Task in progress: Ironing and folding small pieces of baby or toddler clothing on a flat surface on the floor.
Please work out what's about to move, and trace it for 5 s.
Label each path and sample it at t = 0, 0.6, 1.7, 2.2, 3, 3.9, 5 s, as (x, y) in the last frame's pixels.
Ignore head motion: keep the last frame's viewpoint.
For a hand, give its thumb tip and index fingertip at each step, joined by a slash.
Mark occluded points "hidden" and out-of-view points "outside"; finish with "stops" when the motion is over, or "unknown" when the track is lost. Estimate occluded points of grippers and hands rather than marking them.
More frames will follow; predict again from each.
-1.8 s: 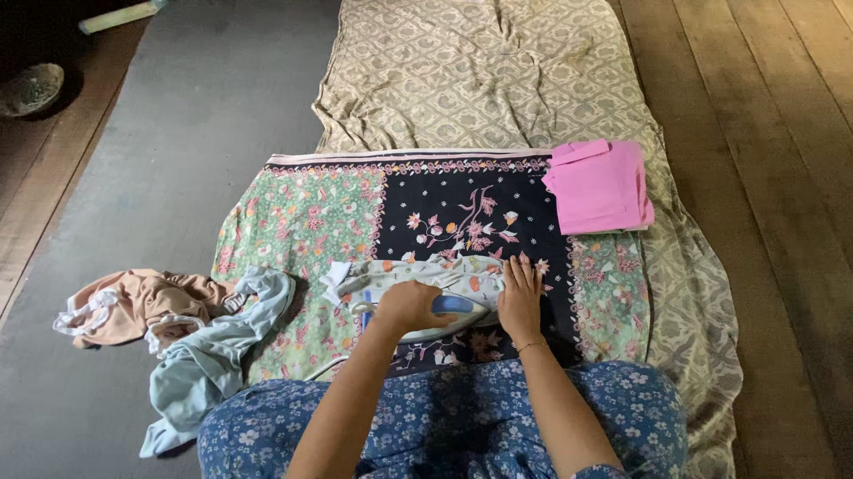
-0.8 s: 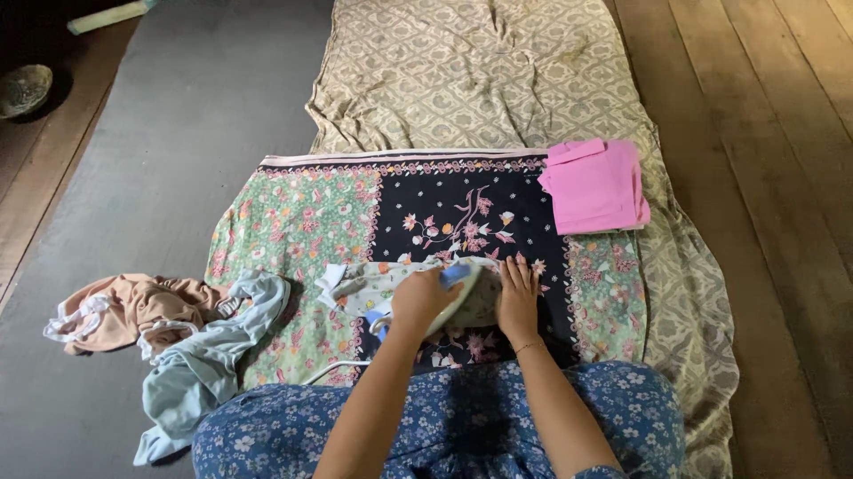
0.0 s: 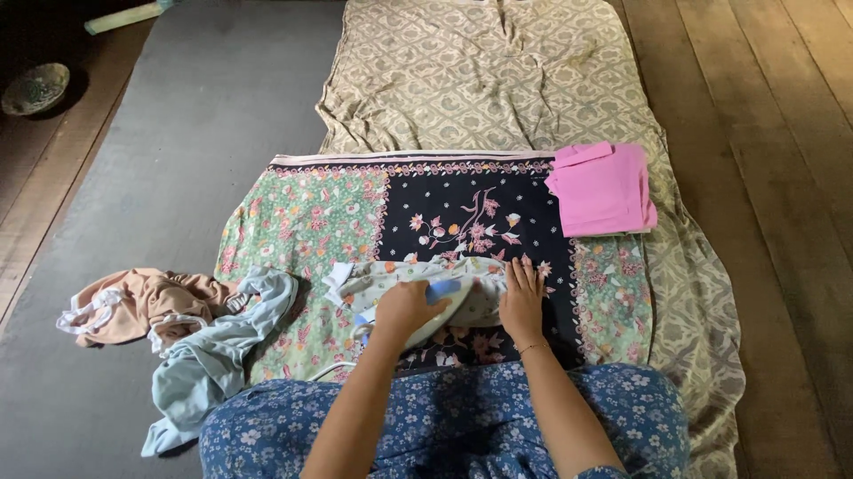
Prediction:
blue and white iron: (420, 307) (400, 310) (430, 296) (404, 308) (369, 301) (350, 299) (380, 296)
white printed baby garment: (426, 273) (433, 275) (419, 275) (447, 286) (433, 289) (444, 288) (441, 284)
left hand: (449, 304)/(424, 301) (430, 308)/(407, 301) (459, 282)/(434, 283) (431, 294)/(403, 297) (385, 282)/(362, 288) (345, 276)/(338, 294) (389, 282)/(372, 290)
right hand: (504, 290)/(509, 262) (507, 290)/(509, 262) (506, 289)/(510, 262) (507, 290)/(509, 263) (509, 290)/(510, 262) (515, 281)/(531, 277) (487, 277)/(487, 269)

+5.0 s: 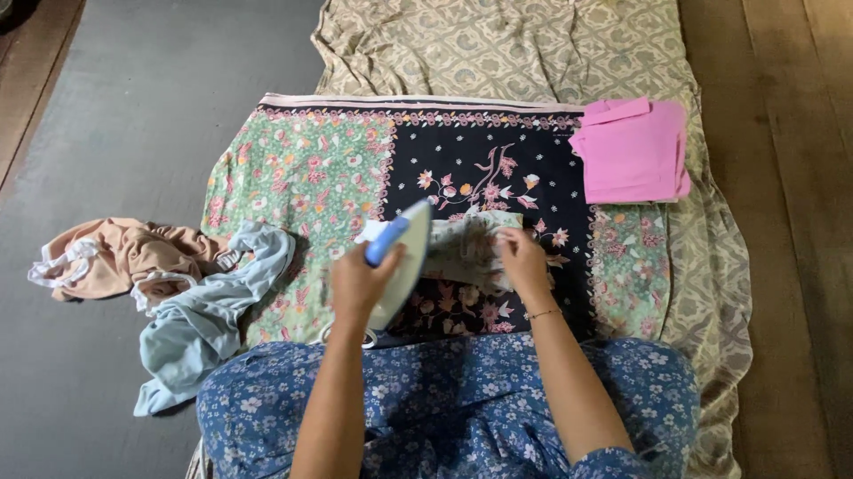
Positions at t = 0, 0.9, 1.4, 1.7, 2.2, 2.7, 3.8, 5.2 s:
blue and white iron: (389, 263) (462, 266) (437, 268) (401, 269) (341, 260) (374, 262) (388, 249) (372, 251)
white printed baby garment: (450, 249) (433, 240) (461, 239) (462, 245) (423, 244) (419, 251) (426, 254) (419, 246)
left hand: (401, 248)/(380, 256) (496, 264)/(466, 261) (465, 256)/(436, 259) (413, 245)/(387, 258) (336, 236)/(319, 260) (385, 240)/(365, 254) (408, 225)/(385, 236) (395, 235)/(369, 242)
right hand: (500, 244)/(501, 235) (506, 256)/(514, 257) (504, 255)/(516, 255) (488, 247)/(501, 237) (389, 246)/(399, 224) (430, 235)/(433, 225) (445, 253)/(447, 246) (450, 218)/(424, 232)

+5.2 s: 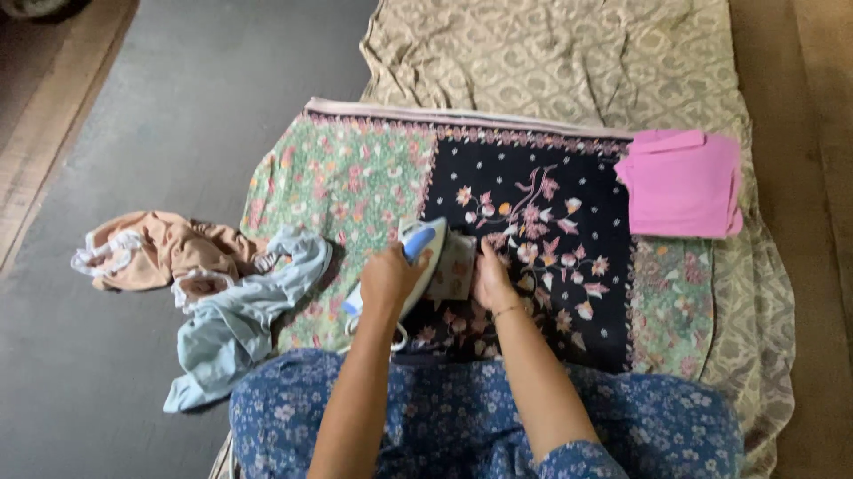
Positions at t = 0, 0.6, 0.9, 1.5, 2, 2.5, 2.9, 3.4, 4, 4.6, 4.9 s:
blue and white iron: (405, 269) (436, 276) (438, 278) (456, 285) (457, 296) (448, 275) (449, 292) (449, 276) (462, 282) (453, 292) (452, 276)
white printed baby garment: (449, 265) (469, 278) (469, 280) (444, 252) (443, 252) (472, 281) (447, 249) (474, 284) (446, 250) (455, 254) (478, 282)
left hand: (430, 254)/(403, 259) (463, 266)/(433, 269) (465, 265)/(434, 269) (494, 274)/(465, 276) (497, 288)/(466, 288) (476, 261)/(447, 265) (484, 280)/(455, 281) (478, 264)/(449, 265) (503, 270)/(474, 273) (485, 282)/(457, 286) (483, 259)/(453, 264)
right hand: (484, 239)/(455, 250) (493, 269)/(496, 272) (495, 269)/(495, 266) (496, 268)/(493, 265) (511, 266)/(493, 264) (492, 271)/(496, 267) (496, 258)/(498, 274) (499, 265)/(499, 267) (507, 262)/(496, 265) stops

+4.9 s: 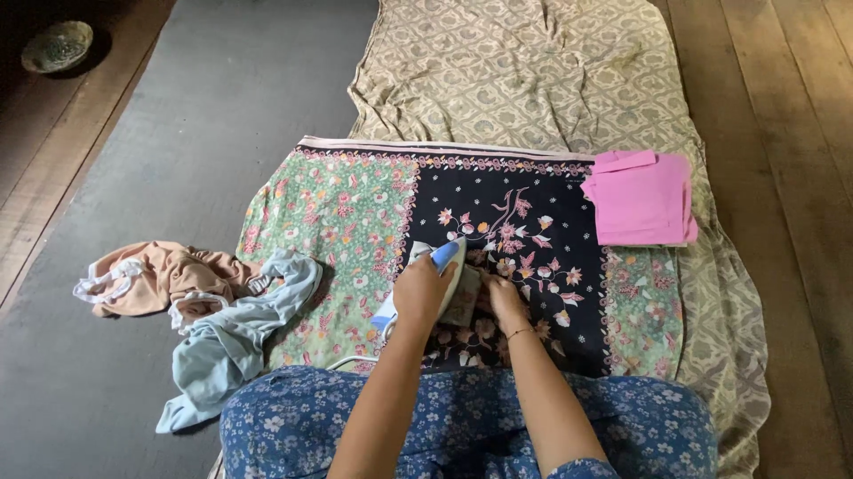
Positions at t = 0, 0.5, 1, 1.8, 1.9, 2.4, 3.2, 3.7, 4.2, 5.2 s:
blue and white iron: (429, 282) (420, 286) (413, 291) (449, 291) (444, 302) (450, 286) (430, 277) (404, 281) (428, 300) (441, 286)
white printed baby garment: (458, 293) (456, 288) (451, 289) (429, 264) (431, 269) (428, 264) (459, 290) (448, 286) (444, 268) (450, 280)
left hand: (456, 265)/(430, 271) (440, 272)/(415, 279) (430, 276)/(405, 284) (490, 282)/(465, 285) (486, 295)/(460, 297) (493, 268)/(468, 274) (452, 259)/(427, 265) (421, 253)/(394, 262) (459, 296)/(430, 298) (469, 272)/(446, 274)
right hand: (485, 275)/(481, 277) (485, 273)/(482, 277) (483, 273)/(476, 278) (505, 262)/(475, 274) (505, 264)/(479, 270) (508, 263)/(479, 273) (479, 276)/(474, 277) (476, 280)/(476, 283) (496, 271)/(482, 277) (508, 262)/(480, 281)

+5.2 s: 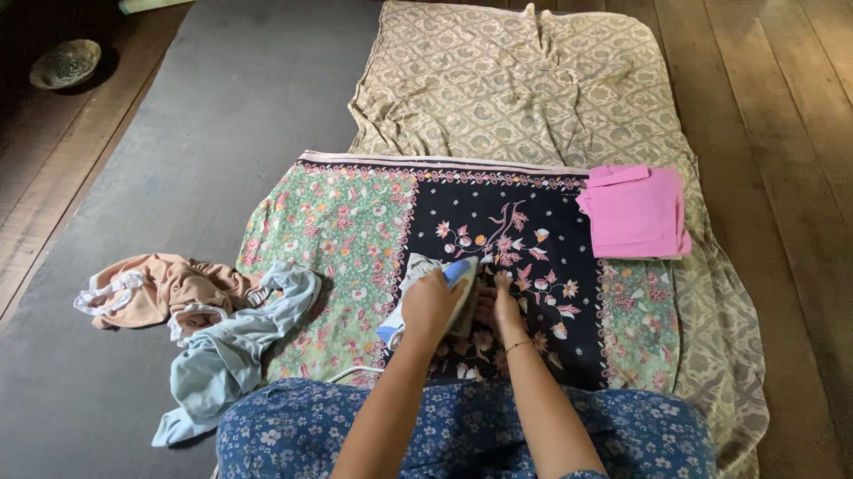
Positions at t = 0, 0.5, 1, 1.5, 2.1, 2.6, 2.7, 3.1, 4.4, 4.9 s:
blue and white iron: (436, 295) (414, 305) (440, 300) (430, 298) (397, 303) (406, 299) (412, 294) (428, 285) (455, 270) (458, 273)
white printed baby garment: (446, 290) (454, 300) (426, 276) (451, 306) (444, 298) (454, 283) (458, 274) (513, 228) (627, 207) (625, 209)
left hand: (464, 281)/(441, 284) (437, 293)/(413, 298) (476, 283)/(452, 290) (462, 290)/(434, 293) (413, 282)/(389, 291) (410, 280)/(391, 293) (412, 281)/(394, 290) (424, 278)/(412, 288) (450, 268)/(437, 276) (451, 271)/(437, 277)
right hand: (503, 272)/(476, 291) (496, 280)/(481, 290) (498, 277)/(477, 287) (479, 287)/(475, 293) (472, 290)/(467, 293) (451, 293)/(452, 292) (458, 281)/(459, 277) (517, 229)/(518, 221) (642, 203)/(667, 193) (637, 206)/(676, 191)

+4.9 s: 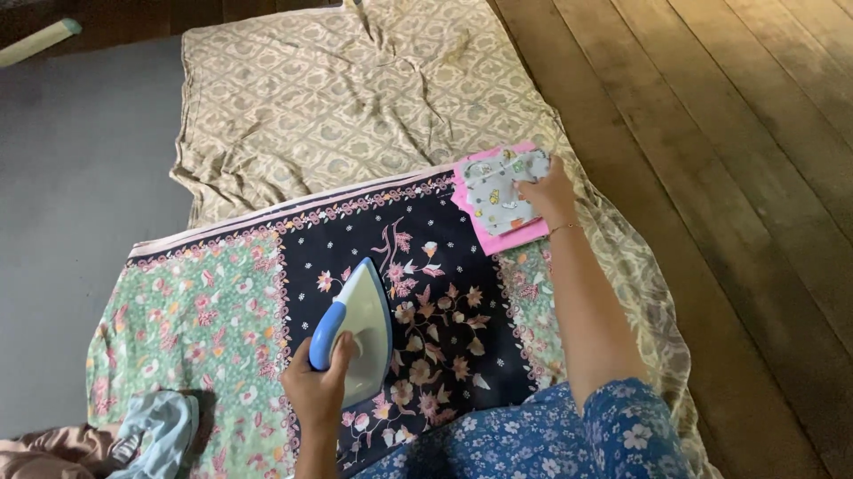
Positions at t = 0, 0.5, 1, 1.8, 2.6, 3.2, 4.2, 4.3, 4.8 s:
blue and white iron: (355, 331) (345, 333) (269, 374) (203, 452) (226, 437) (265, 411) (278, 408) stops
light blue baby garment: (153, 436) (153, 436) (153, 436) (179, 470) (217, 432) (369, 321) (397, 308) stops
left hand: (345, 335)/(335, 344) (335, 341)/(327, 349) (259, 391)/(253, 405) outside (216, 473)/(218, 477) (255, 441)/(252, 448) (266, 441)/(262, 449) (264, 441)/(262, 449) (272, 440)/(269, 451)
right hand: (516, 184)/(546, 157) (511, 186)/(533, 148) (413, 225)/(418, 194) (217, 395)/(210, 388) (299, 347)/(293, 336) (449, 297)/(450, 285) (339, 364)/(340, 328) (334, 366)/(344, 326) (331, 348)/(360, 320)

